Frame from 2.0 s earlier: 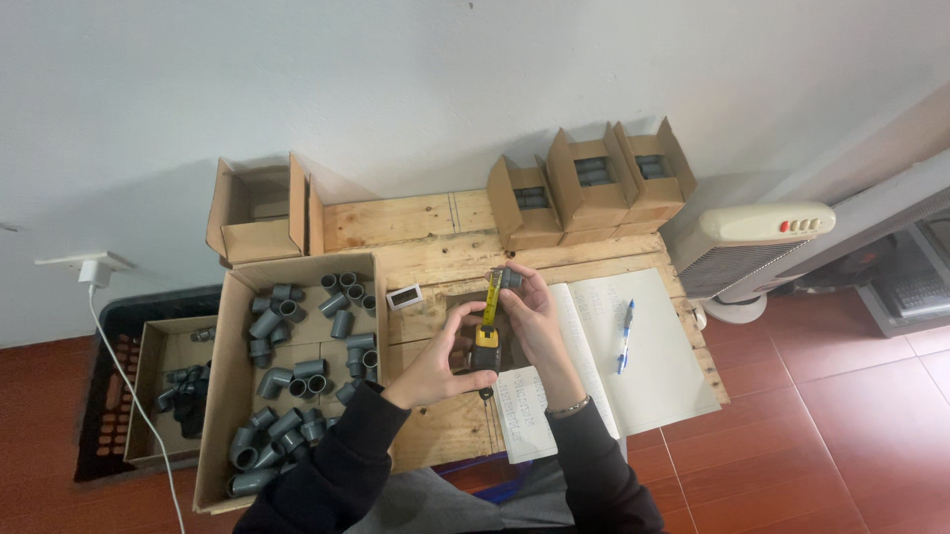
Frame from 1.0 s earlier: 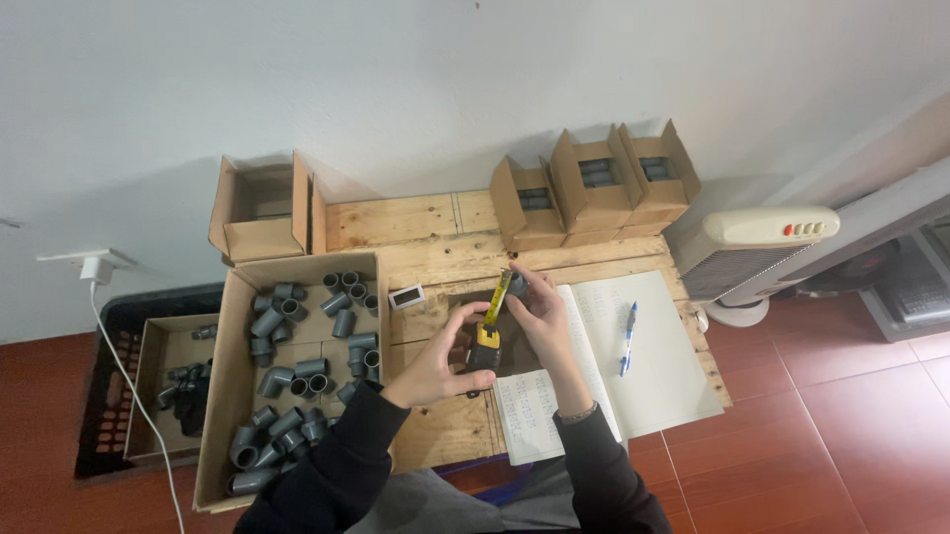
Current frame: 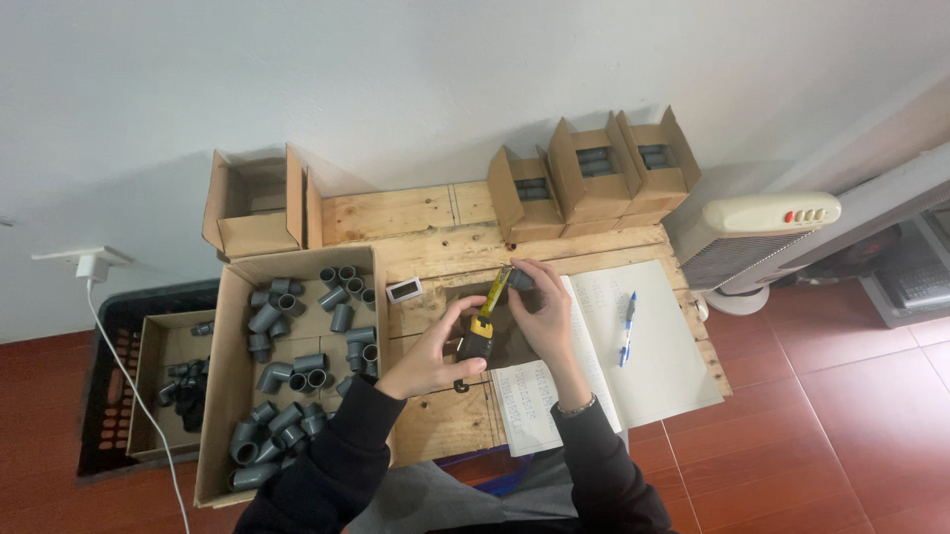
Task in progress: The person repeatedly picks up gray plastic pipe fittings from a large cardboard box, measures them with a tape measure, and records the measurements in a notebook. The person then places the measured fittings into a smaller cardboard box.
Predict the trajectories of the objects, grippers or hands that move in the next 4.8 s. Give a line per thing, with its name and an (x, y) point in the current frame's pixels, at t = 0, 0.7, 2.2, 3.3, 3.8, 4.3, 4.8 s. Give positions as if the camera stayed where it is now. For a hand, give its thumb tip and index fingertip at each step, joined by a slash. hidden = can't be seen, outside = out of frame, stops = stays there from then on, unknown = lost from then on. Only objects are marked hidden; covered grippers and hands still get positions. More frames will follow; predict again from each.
yellow and black tape measure: (477, 340) (480, 341) (432, 315) (425, 387) stops
gray plastic pipe fitting: (521, 279) (520, 280) (519, 281) (486, 315) (478, 324) (470, 332) (464, 340)
left hand: (488, 365)/(485, 297) (494, 368)/(487, 298) (446, 323)/(454, 289) (451, 389)/(445, 293) (457, 384)/(453, 330) stops
right hand: (511, 293)/(512, 261) (510, 294)/(513, 262) (509, 297)/(517, 268) (488, 327)/(486, 308) (460, 338)/(466, 327) (463, 338)/(466, 334) (626, 302)/(637, 303)

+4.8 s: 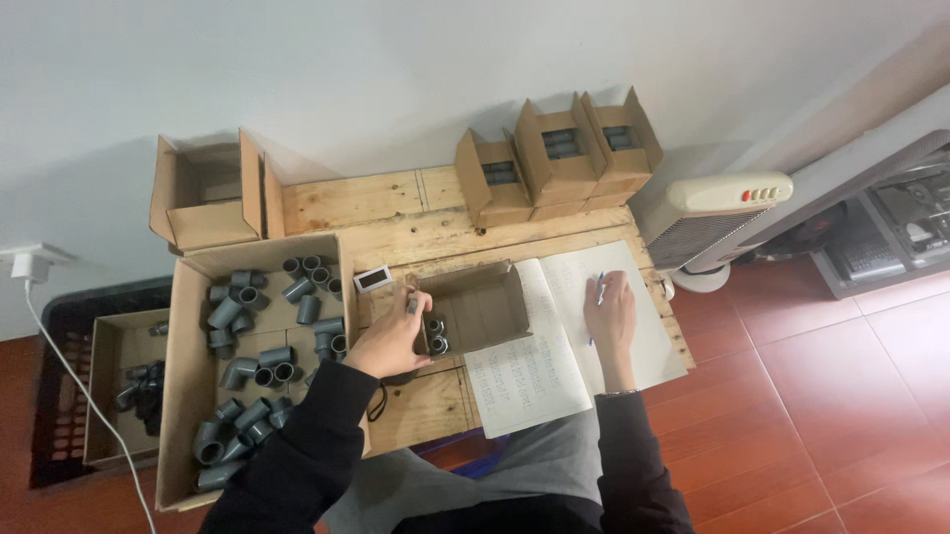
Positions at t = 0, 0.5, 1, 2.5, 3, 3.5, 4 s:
blue and white pen: (598, 297) (603, 295) (615, 288) stops
right hand: (594, 281)/(605, 282) (614, 290)/(599, 270) (590, 282)/(589, 276) (601, 275)/(596, 280) stops

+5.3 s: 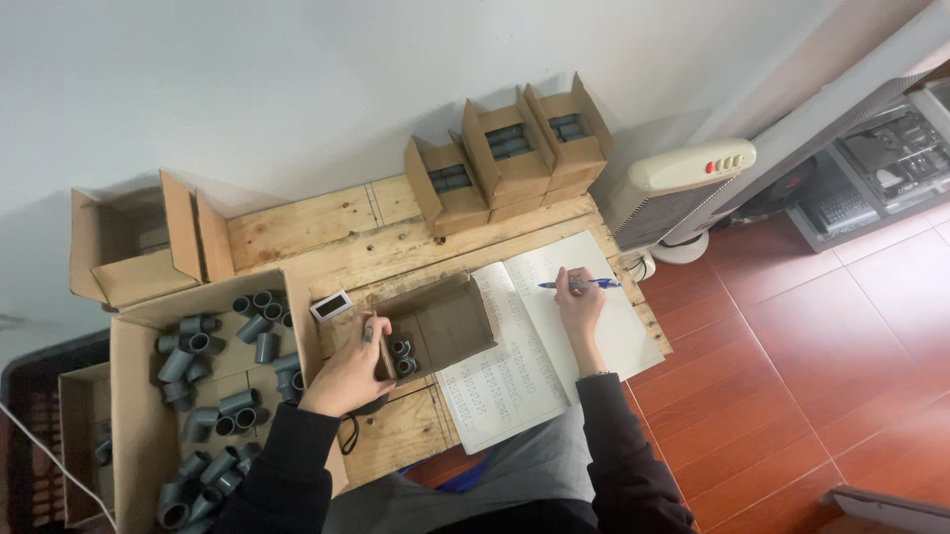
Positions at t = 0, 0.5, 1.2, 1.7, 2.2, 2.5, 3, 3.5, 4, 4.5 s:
yellow and black tape measure: (367, 403) (367, 403) (367, 403) (367, 403) (367, 403) (367, 403) (367, 403) (366, 380) (374, 372) (399, 362)
gray plastic pipe fitting: (196, 325) (196, 325) (196, 325) (196, 325) (265, 333) (308, 337) (383, 346) (435, 265) (429, 275) (434, 275)
left hand: (396, 388)/(387, 336) (393, 389)/(385, 339) (395, 395)/(388, 338) (325, 386)/(323, 348) (214, 325)/(175, 333) (219, 329)/(183, 335) (390, 369)/(379, 362) (392, 409)/(372, 373) (400, 404)/(390, 344) (413, 392)/(403, 313)
right hand: (563, 268)/(561, 280) (572, 268)/(574, 275) (604, 302)/(582, 286) (567, 296)/(539, 285) (484, 301)/(456, 300) (472, 312)/(448, 310) (384, 366)/(371, 345) (426, 282)/(421, 260) (421, 291)/(428, 271) (425, 294)/(427, 269)

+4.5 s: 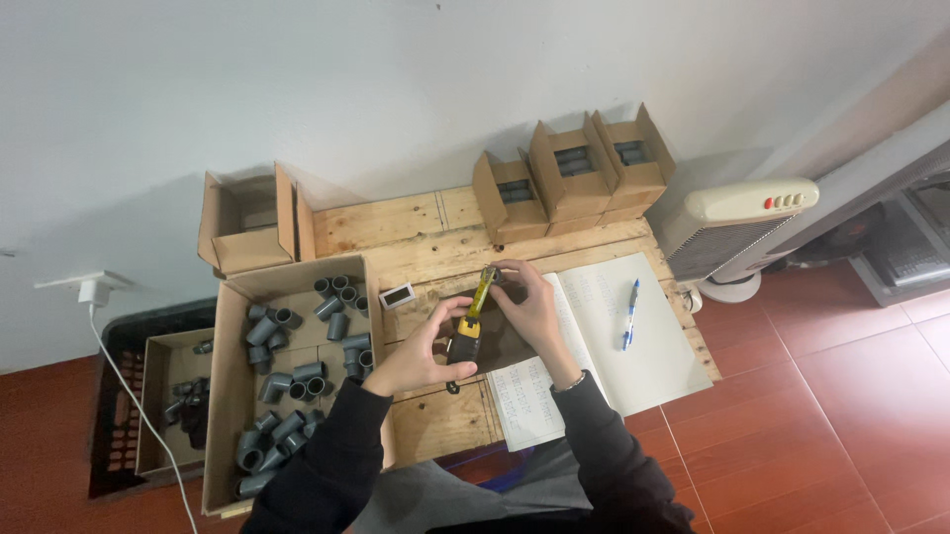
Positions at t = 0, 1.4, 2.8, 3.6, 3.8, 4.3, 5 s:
right hand: (489, 288)/(494, 265) (489, 289)/(488, 269) (494, 275)/(485, 267) (507, 281)/(497, 273) (506, 283)/(497, 274) (505, 285)/(497, 276) (525, 282)/(502, 286)

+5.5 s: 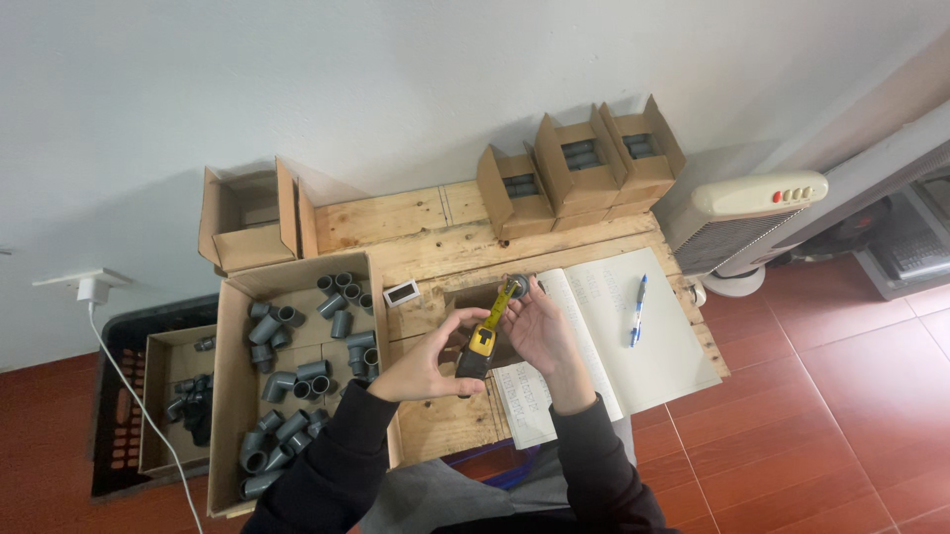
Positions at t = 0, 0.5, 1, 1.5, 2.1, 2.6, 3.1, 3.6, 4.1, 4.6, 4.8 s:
right hand: (531, 282)/(504, 281) (531, 282)/(504, 280) (512, 294)/(517, 271) (508, 296)/(514, 271) (508, 297)/(514, 271) (519, 287)/(515, 263) (502, 295)/(516, 273) stops

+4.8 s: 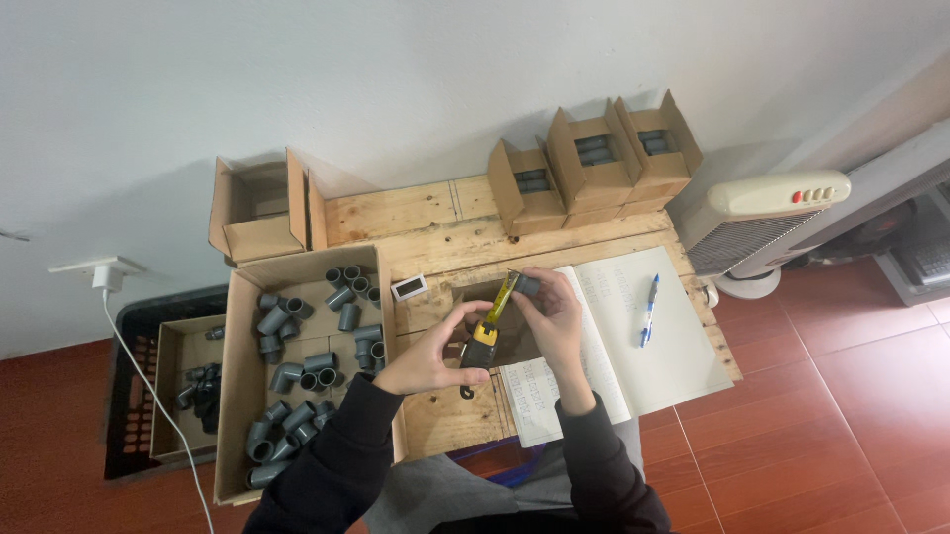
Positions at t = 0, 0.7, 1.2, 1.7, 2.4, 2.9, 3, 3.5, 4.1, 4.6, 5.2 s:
yellow and black tape measure: (479, 347) (439, 326) hidden hidden hidden hidden hidden hidden hidden hidden hidden
gray plastic pipe fitting: (527, 285) (523, 284) (489, 299) (483, 310) hidden hidden hidden hidden hidden hidden hidden
blue and white pen: (649, 310) (649, 310) (649, 310) (649, 310) (649, 310) (649, 310) (649, 310) (649, 310) (657, 303) (665, 284) (654, 291)
left hand: (490, 379)/(491, 302) (445, 349)/(433, 307) (459, 383)/(438, 313) (469, 375)/(470, 314) (473, 379)/(467, 313) stops
right hand: (509, 295)/(524, 272) (525, 289)/(526, 268) (490, 308)/(496, 289) (475, 318)/(479, 305) (484, 313)/(479, 315) (483, 318)/(475, 311) (483, 317)/(474, 312) (491, 304)/(487, 302) (650, 298)/(652, 276) (640, 286)/(635, 277) (628, 291)/(628, 294)

